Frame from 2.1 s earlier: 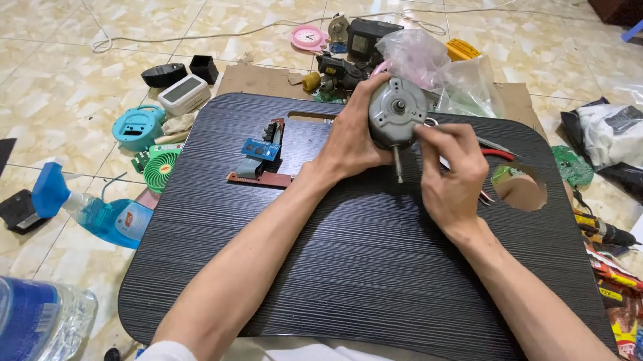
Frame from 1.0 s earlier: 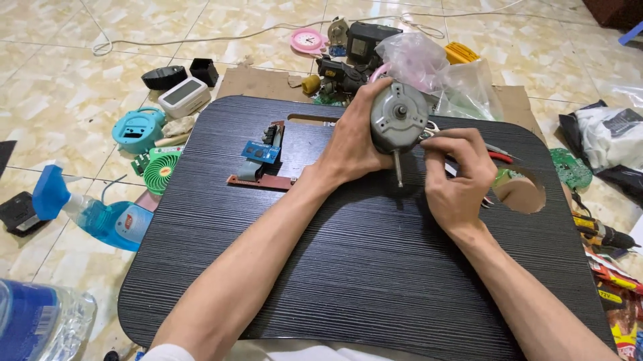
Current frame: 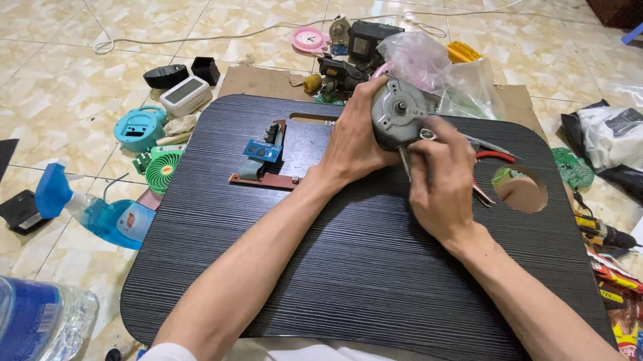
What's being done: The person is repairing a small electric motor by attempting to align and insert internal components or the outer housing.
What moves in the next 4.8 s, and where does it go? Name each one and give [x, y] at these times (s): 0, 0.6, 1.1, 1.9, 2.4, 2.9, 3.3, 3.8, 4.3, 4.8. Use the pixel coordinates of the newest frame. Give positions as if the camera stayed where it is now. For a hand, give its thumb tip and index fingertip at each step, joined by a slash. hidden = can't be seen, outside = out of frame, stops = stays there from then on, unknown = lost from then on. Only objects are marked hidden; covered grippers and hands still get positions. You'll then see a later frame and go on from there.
left hand: [405, 148]/[388, 75] [402, 142]/[383, 74] [406, 144]/[388, 73] [403, 155]/[395, 79] [397, 149]/[386, 77] [410, 145]/[390, 70] [419, 148]/[391, 68] [374, 100]/[384, 70] [388, 114]/[383, 81] [412, 160]/[397, 84]
right hand: [411, 146]/[411, 145] [371, 187]/[366, 181] [386, 166]/[386, 166] [421, 137]/[422, 130] [426, 133]/[428, 126] [404, 140]/[412, 129] [431, 133]/[433, 122] [419, 136]/[422, 125] [437, 128]/[435, 122] [426, 131]/[425, 123]

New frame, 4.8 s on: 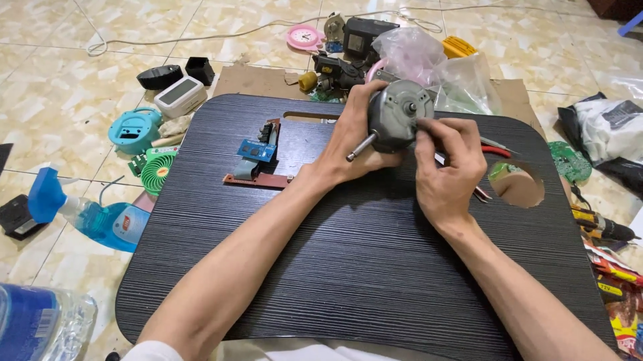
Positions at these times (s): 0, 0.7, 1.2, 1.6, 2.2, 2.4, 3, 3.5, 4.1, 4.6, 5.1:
right hand: [420, 126]/[418, 118] [422, 128]/[421, 116] [418, 131]/[415, 121] [418, 128]/[416, 122] [419, 129]/[414, 123] [414, 133]/[406, 126] [423, 126]/[415, 123] [418, 130]/[411, 126] [416, 135]/[408, 131] [423, 128]/[417, 124] [425, 128]/[419, 124]

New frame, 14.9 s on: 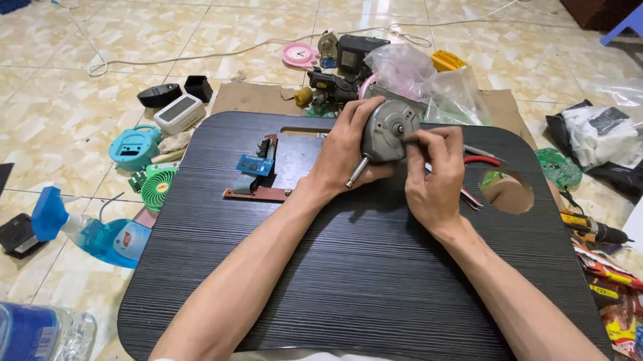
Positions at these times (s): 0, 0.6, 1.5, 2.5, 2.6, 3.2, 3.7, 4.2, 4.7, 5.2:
right hand: [411, 139]/[407, 136] [407, 141]/[402, 140] [413, 139]/[405, 136] [416, 137]/[408, 137] [407, 142]/[401, 142] [414, 138]/[407, 137] [410, 140]/[403, 139] [401, 145]/[395, 144] [410, 137]/[405, 137] [407, 139]/[401, 135]

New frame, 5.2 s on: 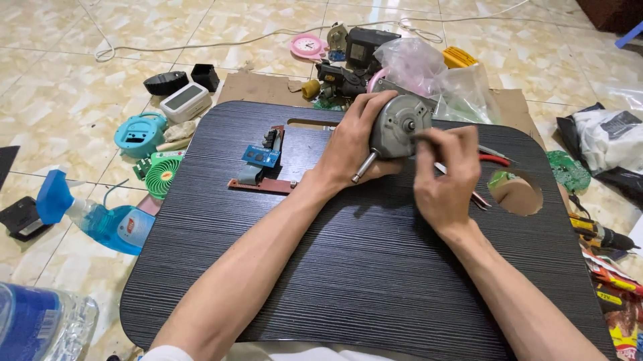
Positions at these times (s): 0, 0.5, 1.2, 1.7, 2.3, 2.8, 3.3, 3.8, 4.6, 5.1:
grey metal electric motor: [402, 126] [403, 122] [402, 121] [402, 120] [400, 118] [396, 115] [395, 119] [391, 121] stops
left hand: [399, 161]/[396, 92] [400, 160]/[399, 84] [400, 160]/[398, 87] [400, 158]/[398, 87] [399, 154]/[394, 83] [400, 147]/[389, 80] [388, 106]/[385, 89] [380, 108]/[379, 88] [379, 110]/[375, 94] [379, 109]/[376, 93]
right hand: [420, 135]/[415, 131] [424, 135]/[422, 129] [419, 136]/[417, 120] [418, 139]/[415, 122] [422, 144]/[417, 131] [422, 138]/[421, 120] [418, 138]/[416, 129] [416, 139]/[410, 131] [404, 143]/[396, 136] [403, 144]/[395, 134]

